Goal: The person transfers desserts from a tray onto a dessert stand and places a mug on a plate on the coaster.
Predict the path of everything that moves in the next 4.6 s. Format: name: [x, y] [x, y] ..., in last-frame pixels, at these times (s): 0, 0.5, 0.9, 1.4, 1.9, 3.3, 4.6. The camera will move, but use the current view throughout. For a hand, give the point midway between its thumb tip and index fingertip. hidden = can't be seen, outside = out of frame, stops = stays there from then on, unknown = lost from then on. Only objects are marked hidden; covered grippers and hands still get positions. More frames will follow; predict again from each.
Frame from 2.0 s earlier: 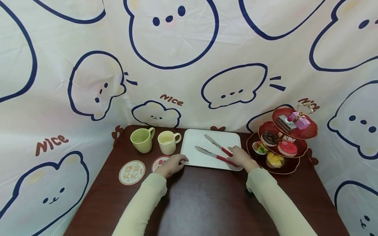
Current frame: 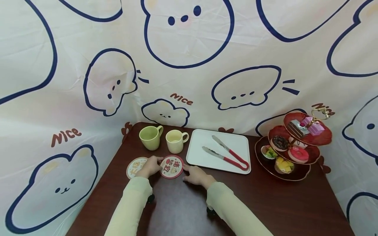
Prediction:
red-rimmed round coaster: [171, 167] [177, 172] [183, 175] [186, 176] [187, 177] [217, 186] [245, 192]
left hand: [159, 163] [163, 169] [169, 173] [172, 175] [174, 177] [203, 183] [230, 189]
right hand: [178, 173] [184, 177] [191, 180] [195, 181] [194, 179] [223, 185] [251, 187]

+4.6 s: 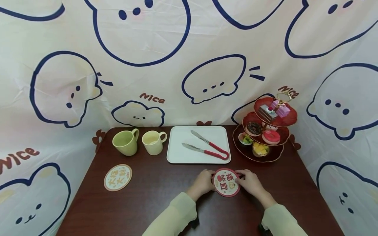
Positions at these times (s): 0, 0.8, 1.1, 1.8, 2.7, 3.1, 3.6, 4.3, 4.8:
red-rimmed round coaster: [226, 182] [242, 185] [247, 185] [259, 184] [272, 184] [275, 184] [280, 184] stops
left hand: [213, 181] [227, 183] [230, 183] [224, 179] [193, 166] [170, 155] [145, 151] [146, 143] [148, 140]
right hand: [232, 176] [247, 178] [254, 178] [266, 178] [280, 179] [284, 180] [289, 181] stops

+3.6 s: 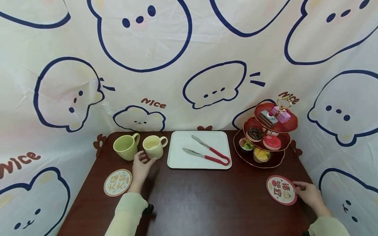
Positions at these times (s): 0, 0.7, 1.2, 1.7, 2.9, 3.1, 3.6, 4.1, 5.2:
pale yellow mug: [153, 147] [153, 147] [153, 147] [152, 149] [149, 148] [151, 148] [159, 149] [174, 153] [207, 167]
left hand: [145, 155] [147, 147] [148, 144] [148, 146] [145, 146] [147, 145] [155, 146] [171, 150] [204, 164]
right hand: [291, 187] [293, 185] [292, 184] [292, 186] [283, 174] [278, 170] [264, 163] [251, 162] [224, 168]

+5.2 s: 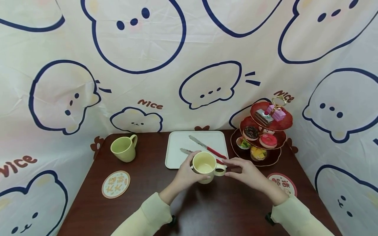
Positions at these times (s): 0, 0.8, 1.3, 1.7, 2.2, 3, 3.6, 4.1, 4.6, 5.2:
pale yellow mug: [204, 167] [215, 170] [218, 168] [223, 166] [239, 161] [265, 163] [280, 170] [288, 177] [289, 180] [288, 182]
left hand: [201, 163] [213, 168] [216, 165] [211, 164] [196, 161] [156, 158] [128, 160] [113, 169] unknown
right hand: [221, 167] [224, 175] [228, 173] [234, 169] [250, 165] [278, 169] [294, 177] [302, 183] [304, 187] [301, 189]

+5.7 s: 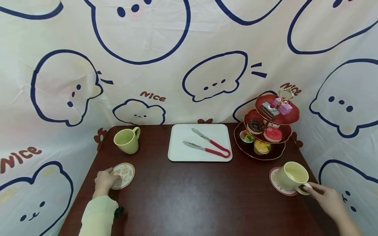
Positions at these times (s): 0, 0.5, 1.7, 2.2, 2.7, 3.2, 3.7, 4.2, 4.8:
orange-rimmed round coaster: [121, 176] [125, 177] [141, 176] [151, 177] [159, 177] [167, 177] [179, 179] [193, 180] [203, 180]
left hand: [111, 173] [115, 173] [131, 173] [141, 174] [149, 173] [157, 175] [169, 177] [181, 179] [191, 181]
right hand: [303, 184] [307, 171] [227, 166] [206, 172] [191, 177] [185, 179] [190, 175] [197, 173] [205, 173]

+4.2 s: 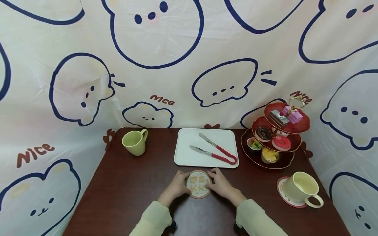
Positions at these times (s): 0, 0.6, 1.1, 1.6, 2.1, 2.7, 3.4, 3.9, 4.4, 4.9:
orange-rimmed round coaster: [199, 184] [209, 185] [213, 187] [221, 188] [228, 187] [237, 188] [243, 188] [248, 188] [251, 189] [255, 188]
left hand: [187, 183] [196, 185] [201, 186] [207, 181] [196, 170] [178, 162] [149, 157] [134, 155] [120, 150] [122, 148]
right hand: [202, 178] [211, 178] [217, 178] [225, 180] [233, 180] [242, 181] [248, 182] [253, 182] [257, 182] [260, 181]

